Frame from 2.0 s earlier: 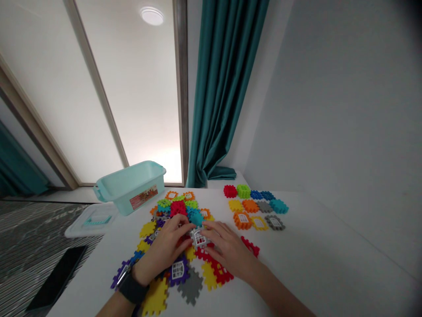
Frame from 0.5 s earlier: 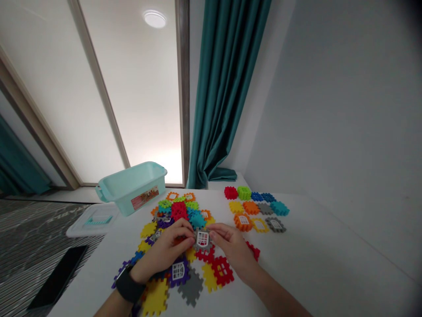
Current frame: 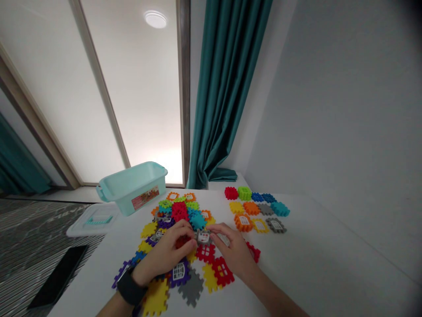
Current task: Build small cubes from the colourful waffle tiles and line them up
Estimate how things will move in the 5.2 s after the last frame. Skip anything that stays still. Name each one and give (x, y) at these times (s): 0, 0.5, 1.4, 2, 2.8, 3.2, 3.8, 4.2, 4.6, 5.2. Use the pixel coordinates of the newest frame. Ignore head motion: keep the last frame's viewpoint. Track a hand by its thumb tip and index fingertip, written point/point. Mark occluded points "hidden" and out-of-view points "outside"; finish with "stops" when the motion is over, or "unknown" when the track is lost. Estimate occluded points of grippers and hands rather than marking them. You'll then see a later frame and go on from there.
grey waffle tile with white window: (204, 238) (199, 233) (228, 236) (280, 232) (275, 224) stops
left hand: (196, 240)/(196, 246) (194, 245)/(195, 232) (225, 252)/(224, 232) (257, 243)/(264, 234) (258, 244)/(265, 236) (257, 243)/(266, 236) (258, 245)/(267, 238) (259, 246)/(268, 238) (258, 245)/(266, 238) (248, 239)/(253, 234)
right hand: (211, 234)/(205, 232) (211, 243)/(200, 245) (236, 249)/(230, 239) (287, 245)/(280, 232) (282, 234)/(275, 224) (282, 234)/(275, 224) (281, 234)/(275, 224) (281, 234)/(275, 225) (287, 235)/(279, 225) (272, 244)/(262, 237)

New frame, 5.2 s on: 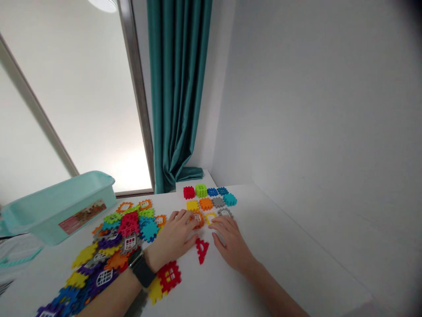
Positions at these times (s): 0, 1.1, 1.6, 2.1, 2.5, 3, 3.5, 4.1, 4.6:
red four-pane waffle tile: (169, 276) (169, 274) (155, 244) (157, 245) (157, 242) (157, 243) (156, 241) (158, 238) (160, 237)
left hand: (195, 236)/(200, 230) (154, 259)/(158, 259) (153, 261)/(153, 236) (153, 259)/(155, 235) (152, 257)/(155, 234) (152, 257)/(156, 235) (152, 256)/(154, 238) (143, 240)/(144, 248) (149, 248)/(151, 234)
right hand: (217, 235)/(208, 231) (181, 283)/(172, 281) (163, 253)/(151, 241) (166, 253)/(155, 243) (165, 252)/(157, 244) (167, 252)/(158, 250) (167, 248)/(159, 250) (170, 242)/(166, 234) (168, 244)/(161, 243)

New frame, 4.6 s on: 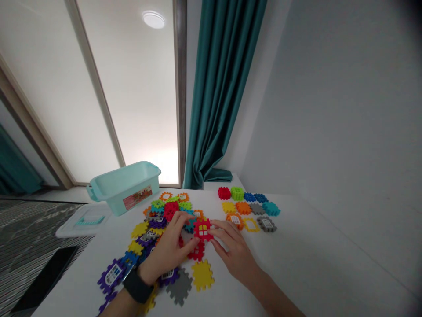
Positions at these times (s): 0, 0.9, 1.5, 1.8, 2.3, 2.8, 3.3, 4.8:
red four-pane waffle tile: (203, 230) (204, 230) (204, 231) (205, 234) (206, 242) (205, 240) (207, 237) (203, 232)
left hand: (196, 237)/(197, 224) (196, 239)/(199, 222) (196, 241)/(200, 221) (199, 246)/(202, 229) (199, 240)/(198, 246) (199, 234)/(195, 246) (202, 240)/(202, 241) (197, 244)/(197, 225)

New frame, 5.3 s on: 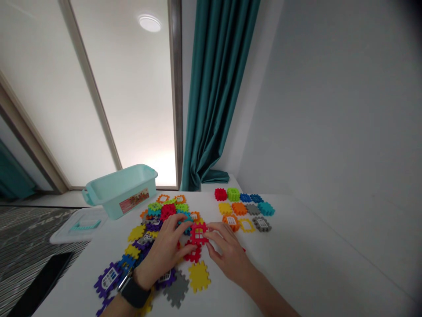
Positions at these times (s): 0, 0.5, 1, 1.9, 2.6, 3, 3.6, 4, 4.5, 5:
red four-pane waffle tile: (198, 233) (206, 224) (221, 219) (216, 189) (220, 191) stops
left hand: (192, 244)/(193, 226) (201, 235)/(200, 220) (216, 229)/(216, 213) (216, 193)/(214, 188) (219, 195)/(218, 189) (219, 196)/(218, 190) (218, 196)/(218, 189) (219, 196)/(218, 190) (217, 197)/(217, 189) (209, 211)/(212, 203)
right hand: (211, 242)/(202, 239) (215, 234)/(206, 226) (233, 226)/(225, 222) (252, 224)/(243, 218) (252, 226)/(242, 220) (251, 226)/(242, 220) (249, 227)/(240, 221) (249, 226)/(240, 221) (248, 228)/(238, 222) (243, 228)/(233, 224)

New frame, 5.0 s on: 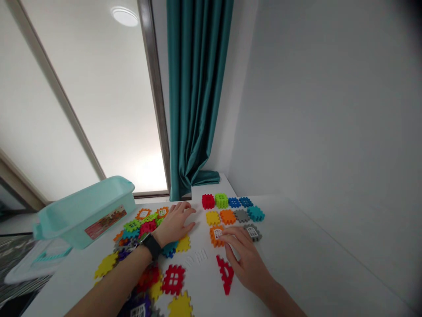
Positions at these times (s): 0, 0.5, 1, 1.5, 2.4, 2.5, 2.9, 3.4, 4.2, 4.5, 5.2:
purple waffle tile with white window: hidden hidden outside outside outside outside outside (164, 268) (169, 268) stops
left hand: (194, 225)/(198, 215) (167, 254)/(172, 245) (146, 272)/(153, 260) outside outside outside outside/(107, 304) (161, 284)/(162, 259) stops
right hand: (229, 245)/(219, 242) (212, 254)/(201, 253) (182, 270)/(173, 272) outside outside outside outside/(111, 309) (179, 274)/(167, 266) (182, 278)/(173, 274) (183, 277)/(174, 273) (183, 279)/(174, 280)

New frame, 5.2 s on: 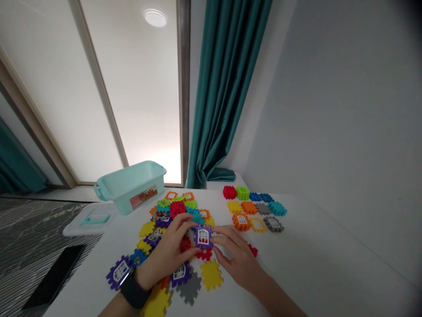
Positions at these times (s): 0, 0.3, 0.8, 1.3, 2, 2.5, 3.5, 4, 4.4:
left hand: (195, 248)/(198, 229) (197, 252)/(200, 232) (199, 255)/(203, 228) (197, 255)/(204, 232) (196, 253)/(201, 230) (193, 250)/(199, 228) (200, 254)/(202, 235) (196, 252)/(201, 233) (193, 252)/(199, 232)
right hand: (217, 246)/(210, 244) (217, 247)/(208, 244) (216, 237)/(213, 233) (214, 236)/(211, 235) (215, 235)/(211, 234) (216, 253)/(208, 239) (214, 240)/(211, 229) (216, 241)/(212, 233) (212, 250)/(205, 238)

